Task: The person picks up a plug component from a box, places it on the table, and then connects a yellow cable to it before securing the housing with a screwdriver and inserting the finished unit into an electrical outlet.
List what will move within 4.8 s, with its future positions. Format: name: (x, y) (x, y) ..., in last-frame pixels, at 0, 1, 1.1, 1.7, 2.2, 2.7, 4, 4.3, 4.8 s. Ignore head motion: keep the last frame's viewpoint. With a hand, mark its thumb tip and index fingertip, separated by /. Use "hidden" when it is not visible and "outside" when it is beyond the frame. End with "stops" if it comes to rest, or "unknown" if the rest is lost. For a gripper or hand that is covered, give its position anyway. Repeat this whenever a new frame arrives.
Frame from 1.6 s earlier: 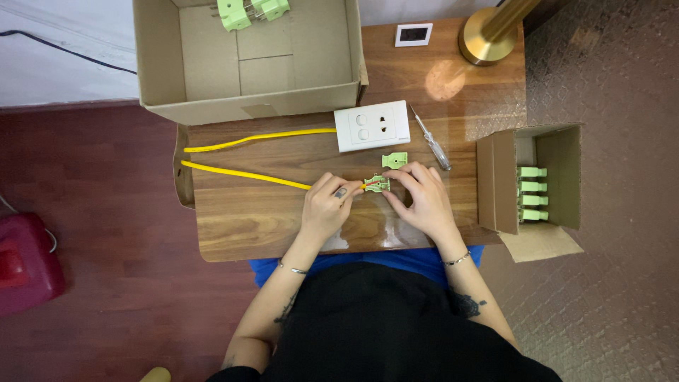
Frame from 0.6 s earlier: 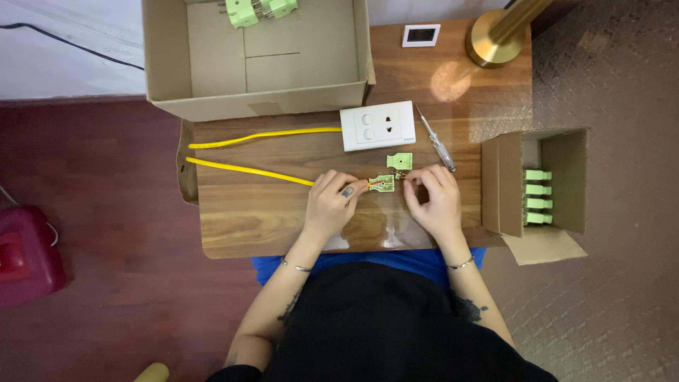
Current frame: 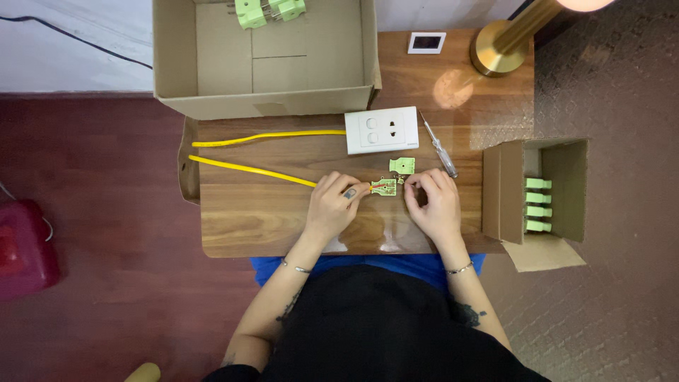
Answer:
right hand: (409, 186)/(410, 185) (400, 191)/(398, 192) (401, 190)/(398, 192) (400, 190)/(397, 189) (414, 182)/(415, 180) (412, 181)/(412, 178) (403, 184)/(401, 184) (405, 184)/(401, 184) (392, 192)/(395, 184)

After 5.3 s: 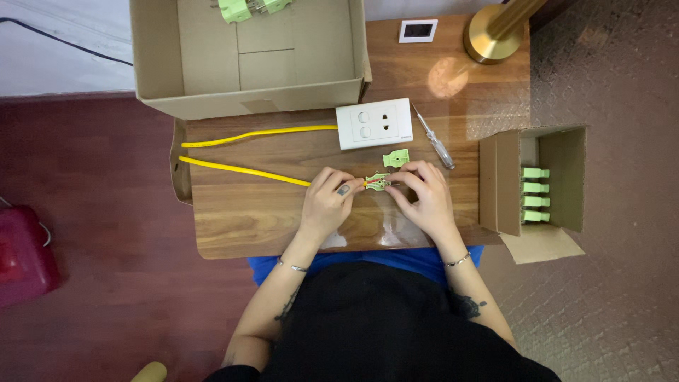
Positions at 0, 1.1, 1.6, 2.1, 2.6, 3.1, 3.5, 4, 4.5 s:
green plug cover half: (397, 158) (400, 159) (406, 161) (405, 154) (404, 157) (404, 162) (381, 184) stops
left hand: (360, 182)/(363, 182) (359, 182)/(363, 183) (360, 183)/(363, 183) (360, 182)/(362, 183) (359, 182)/(363, 183) (360, 183)/(362, 184) (360, 184)/(362, 186) (360, 185)/(362, 186) (370, 192)/(370, 179)
right hand: (387, 187)/(388, 179) (403, 170)/(405, 157) (411, 168)/(412, 155) (408, 169)/(414, 149) (404, 168)/(416, 149) (403, 172)/(411, 155) (385, 194)/(386, 175) (383, 194)/(383, 177) (383, 196)/(383, 182)

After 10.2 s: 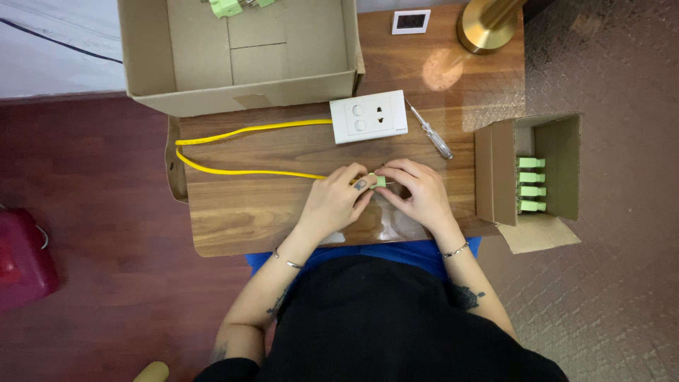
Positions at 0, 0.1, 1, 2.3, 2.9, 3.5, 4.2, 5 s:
green plug base half: (380, 184) (380, 183) (379, 181) (378, 185) (379, 186) (371, 162) stops
green plug cover half: (380, 181) (380, 181) (379, 179) (378, 183) (380, 187) (372, 163) stops
small metal screw: hidden hidden hidden hidden hidden hidden (389, 157) (374, 163)
left hand: (370, 193)/(371, 185) (369, 194)/(369, 185) (368, 187)/(372, 182) (367, 188)/(371, 182) (369, 192)/(372, 186) (372, 175)/(370, 165) stops
right hand: (378, 187)/(377, 174) (378, 188)/(377, 174) (378, 187)/(376, 173) (379, 190)/(378, 174) (382, 191)/(385, 179) (388, 169)/(387, 164) (395, 159)/(392, 159) (376, 165)/(376, 162)

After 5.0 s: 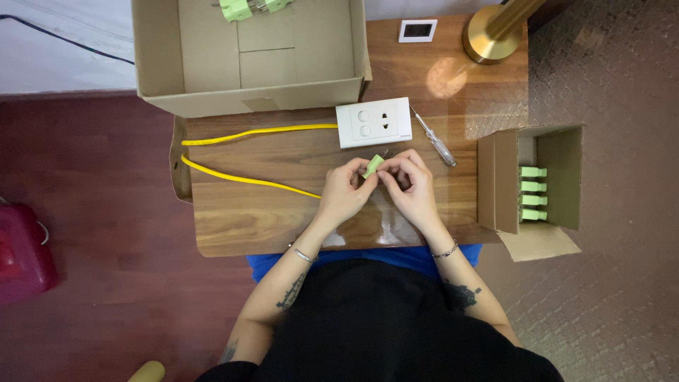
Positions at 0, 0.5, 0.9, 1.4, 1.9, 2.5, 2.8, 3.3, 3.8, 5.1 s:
clear-handled screwdriver: (433, 137) (433, 137) (433, 137) (433, 137) (433, 139) (432, 178) (411, 186) (408, 185) stops
right hand: (380, 172)/(381, 169) (379, 173)/(383, 168) (380, 172)/(383, 169) (403, 164)/(406, 157) (436, 155)/(448, 152) (436, 187)/(441, 181) (417, 195)/(416, 190) (416, 196)/(414, 191) (414, 195)/(413, 192) (410, 193)/(417, 176)

